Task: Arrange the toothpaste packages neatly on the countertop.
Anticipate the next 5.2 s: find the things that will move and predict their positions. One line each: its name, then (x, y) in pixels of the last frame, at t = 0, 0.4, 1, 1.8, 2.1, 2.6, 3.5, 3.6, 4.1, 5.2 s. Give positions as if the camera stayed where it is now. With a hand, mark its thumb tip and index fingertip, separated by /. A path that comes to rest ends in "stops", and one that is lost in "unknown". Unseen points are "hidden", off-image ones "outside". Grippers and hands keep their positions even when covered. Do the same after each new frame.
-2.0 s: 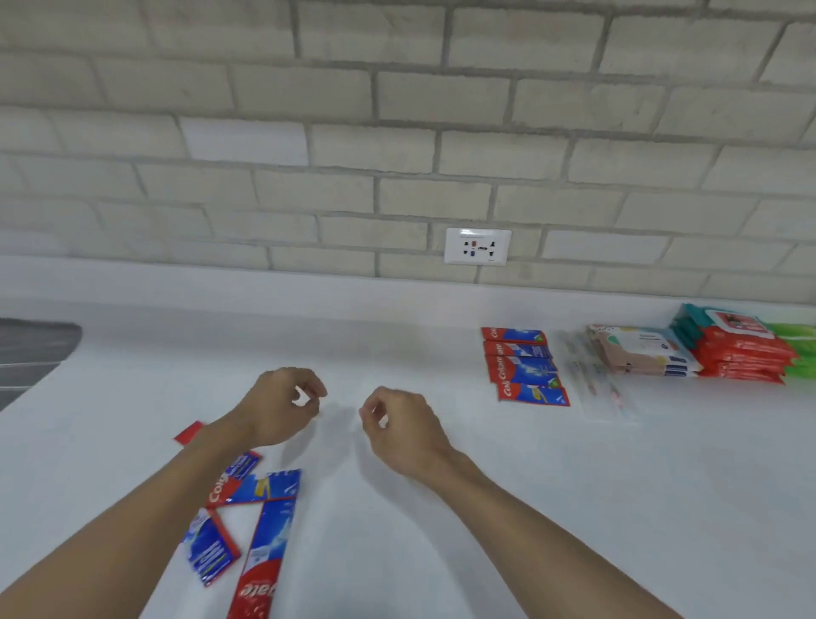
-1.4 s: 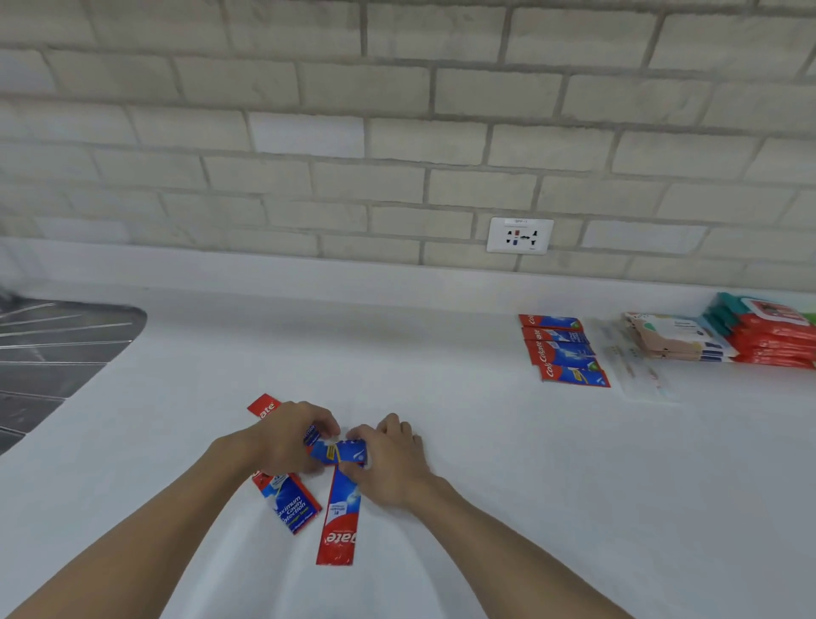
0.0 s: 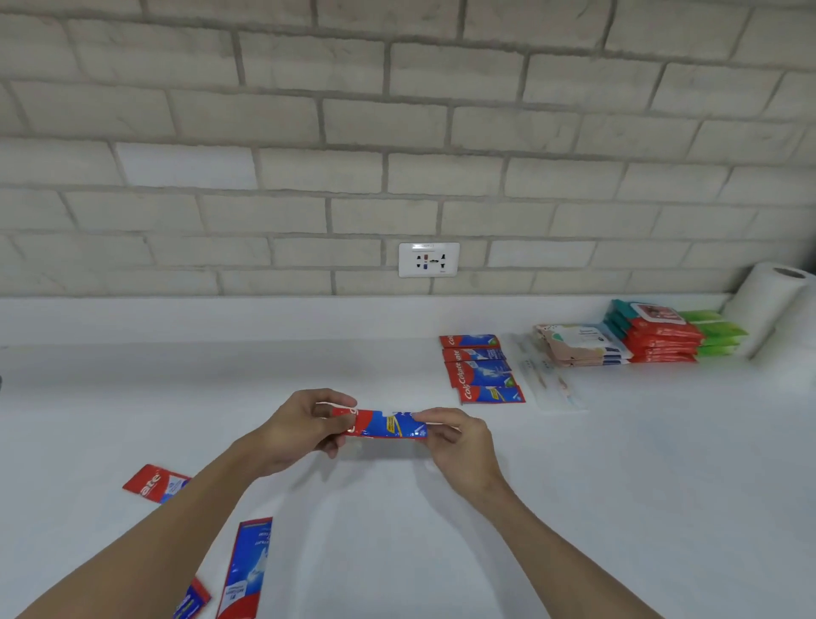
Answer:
small Colgate sachet with yellow mark: (383, 424) (438, 387) (479, 352) stops
red and blue Colgate sachet with white text: (163, 485) (163, 485) (163, 485) (163, 485) (163, 485) (163, 485) (163, 485) (163, 485) (192, 491) (362, 417)
left hand: (351, 419)/(353, 411) (413, 383)/(413, 378) (450, 351)/(446, 350) (451, 348)/(437, 349) (452, 346)/(438, 350) (450, 342)/(444, 337) (298, 435)/(301, 418) (262, 453)/(267, 436) (181, 485)/(166, 451) (336, 397)/(339, 388)
right hand: (423, 438)/(413, 422) (473, 392)/(471, 385) (511, 355)/(508, 350) (497, 346)/(497, 341) (496, 348)/(497, 343) (494, 347)/(488, 344) (339, 433)/(327, 430) (303, 458)/(292, 454) (204, 505)/(216, 475) (388, 424)/(393, 419)

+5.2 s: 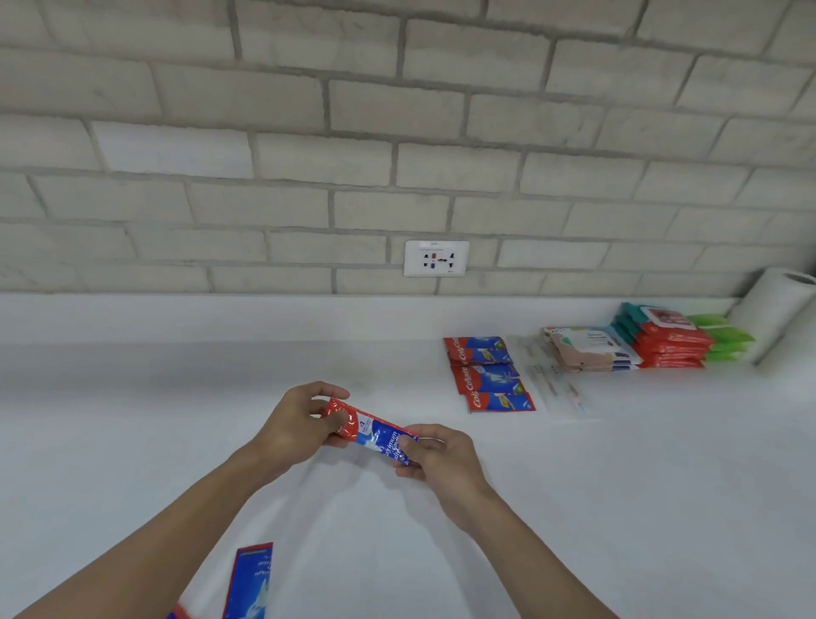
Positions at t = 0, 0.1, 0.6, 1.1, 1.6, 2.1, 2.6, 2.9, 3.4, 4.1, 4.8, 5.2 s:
red and blue Colgate sachet with white text: (372, 431) (404, 425) (478, 391) (494, 368) stops
long red and blue Colgate sachet: (249, 585) (249, 585) (249, 585) (249, 585) (249, 585) (249, 585) (249, 585) (249, 585) (249, 585) (249, 585) (272, 608) (298, 600)
left hand: (344, 409)/(346, 398) (376, 406)/(376, 395) (448, 379)/(434, 375) (465, 360)/(460, 362) (463, 360)/(458, 363) (461, 357)/(452, 361) (455, 357)/(450, 358) (454, 362)/(457, 357) (402, 424)/(413, 416) (261, 560)/(261, 508) (279, 556)/(265, 515) (312, 545)/(291, 549)
right hand: (400, 439)/(405, 433) (439, 428)/(440, 423) (507, 386)/(517, 381) (522, 362)/(520, 364) (510, 361)/(512, 364) (511, 361)/(513, 363) (509, 359)/(509, 363) (501, 364)/(499, 366) (470, 416)/(463, 414) (277, 602)/(280, 580) outside/(295, 567) outside/(313, 577)

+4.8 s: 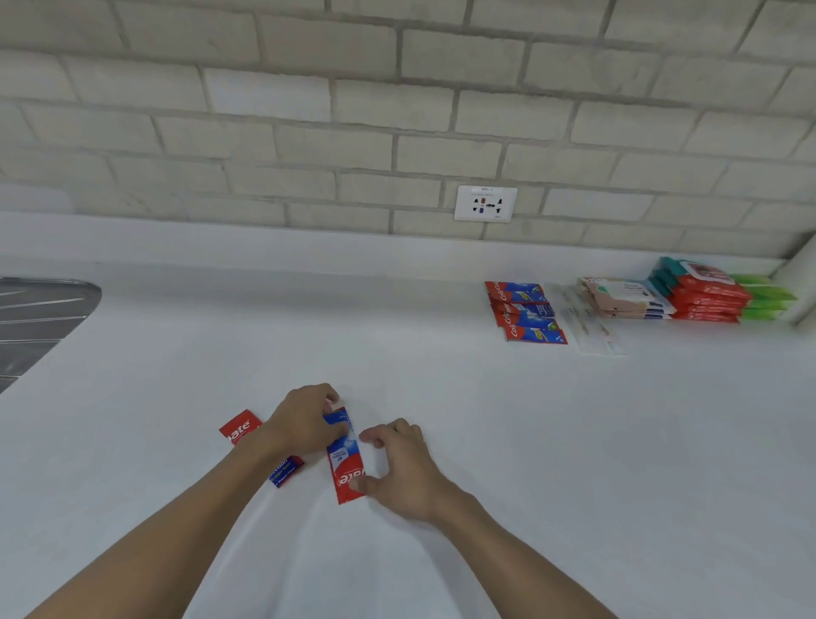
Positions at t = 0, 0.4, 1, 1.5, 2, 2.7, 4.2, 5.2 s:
long red and blue Colgate sachet: (344, 456) (365, 449) (422, 398) (497, 349) (533, 313) (529, 318) stops
red and blue Colgate sachet with white text: (252, 439) (252, 439) (252, 439) (252, 439) (252, 439) (252, 439) (252, 439) (279, 450)
left hand: (348, 424)/(335, 398) (375, 415)/(358, 418) (402, 370)/(403, 373) (457, 342)/(468, 349) (497, 308)/(492, 304) (500, 309)/(492, 312) (439, 338)/(449, 327) (261, 459)/(283, 428)
right hand: (349, 479)/(361, 431) (371, 468)/(375, 438) (448, 414)/(443, 419) (531, 350)/(529, 352) (556, 317)/(561, 312) (552, 317)/(560, 314) (470, 351)/(466, 337) (275, 471)/(297, 441)

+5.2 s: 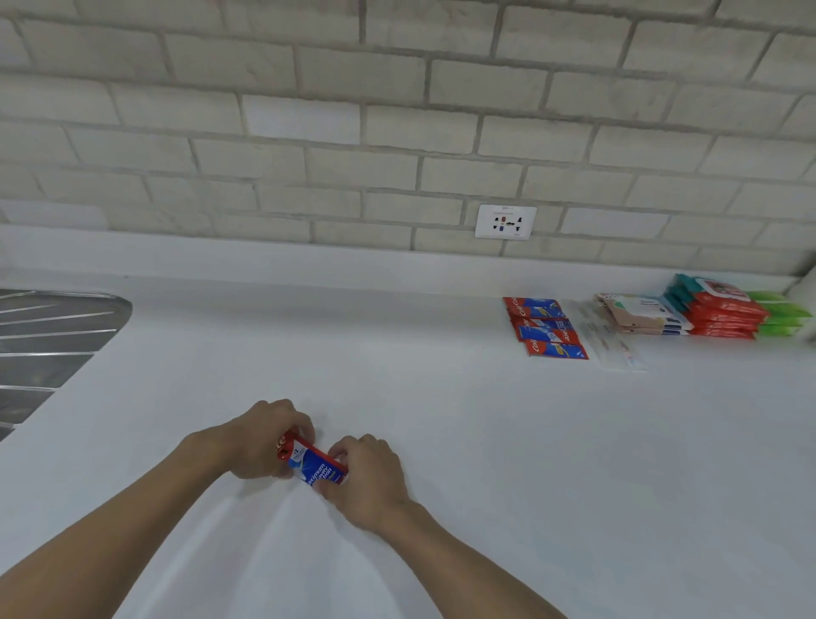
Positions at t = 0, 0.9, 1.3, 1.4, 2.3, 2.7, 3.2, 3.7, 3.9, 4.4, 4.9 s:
small Colgate sachet with yellow mark: (535, 311) (535, 311) (535, 311) (535, 311) (535, 311) (535, 311) (535, 311) (535, 311) (535, 311) (530, 315) (519, 314)
red and blue Colgate sachet with white text: (312, 462) (394, 420) (472, 376) (496, 365) (559, 341) (554, 344) stops
left hand: (296, 470)/(316, 440) (377, 417)/(380, 422) (447, 370)/(455, 373) (459, 361)/(470, 361) (530, 334)/(513, 324) (525, 338)/(513, 334) (524, 335)/(515, 333) (513, 305)/(500, 303) (519, 303)/(502, 299) (519, 303)/(507, 301) (505, 302)/(491, 298)
right hand: (312, 483)/(330, 453) (419, 418)/(423, 420) (495, 378)/(500, 386) (518, 368)/(523, 377) (574, 342)/(580, 337) (571, 344)/(581, 338) (574, 343)/(583, 337) (568, 302)/(564, 302) (559, 298)/(558, 299) (548, 312)/(551, 307) (532, 309)/(537, 304)

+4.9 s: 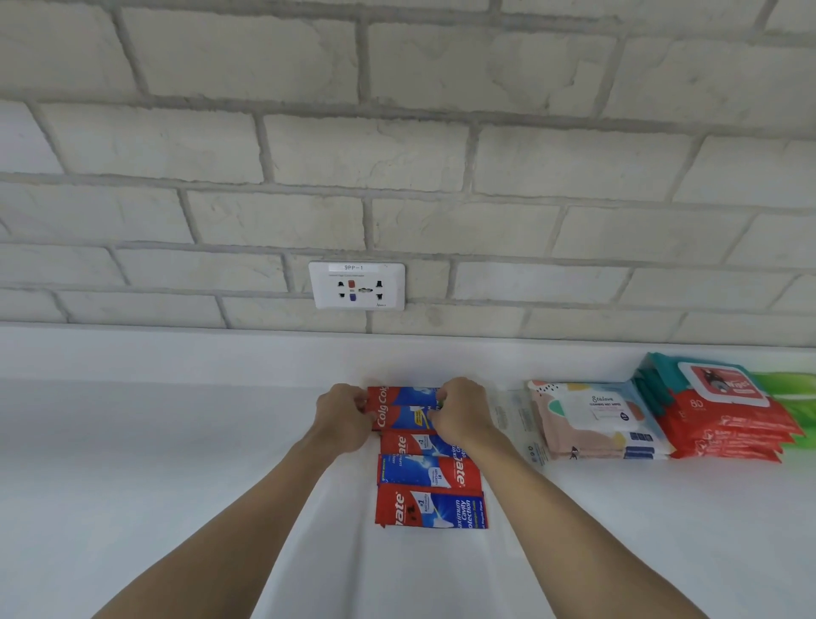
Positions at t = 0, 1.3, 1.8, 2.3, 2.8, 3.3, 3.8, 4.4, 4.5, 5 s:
small Colgate sachet with yellow mark: (404, 417) (175, 420) (124, 410) (102, 408) stops
small red and blue Colgate sachet: (403, 396) (184, 398) (137, 388) (118, 387) stops
left hand: (376, 405)/(363, 391) (129, 410)/(138, 396) (76, 404)/(94, 388) (56, 393)/(65, 383) (63, 429)/(71, 409) (141, 515)/(158, 460) (290, 529)/(294, 481) (367, 468)/(368, 439) (375, 461)/(375, 433) (393, 453)/(392, 436)
right hand: (425, 408)/(437, 397) (209, 411)/(223, 400) (157, 402)/(178, 388) (145, 400)/(161, 387) (126, 438)/(131, 422) (228, 519)/(232, 490) (398, 527)/(394, 506) (450, 457)/(458, 439) (449, 454)/(457, 434) (449, 465)/(459, 436)

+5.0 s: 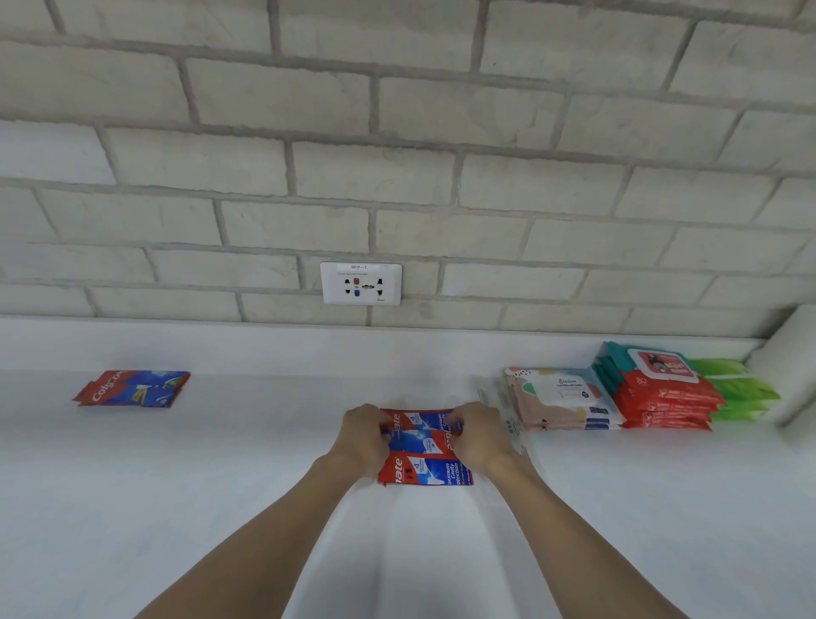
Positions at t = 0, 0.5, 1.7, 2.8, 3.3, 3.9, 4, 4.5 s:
red and blue Colgate sachet with white text: (417, 420) (413, 417) (267, 422) (114, 417) (101, 417) stops
long red and blue Colgate sachet: (420, 442) (415, 440) (260, 449) (88, 443) (77, 443) stops
left hand: (393, 426)/(391, 414) (388, 426)/(385, 413) (228, 437)/(235, 417) (65, 425)/(87, 409) (63, 421)/(71, 399) (204, 446)/(212, 423) (248, 457)/(256, 434) (373, 469)/(370, 442)
right hand: (440, 436)/(448, 414) (435, 432)/(442, 412) (285, 437)/(300, 414) (125, 433)/(150, 416) (137, 429)/(153, 415) (275, 459)/(267, 449) (320, 469)/(310, 459) (442, 466)/(442, 447)

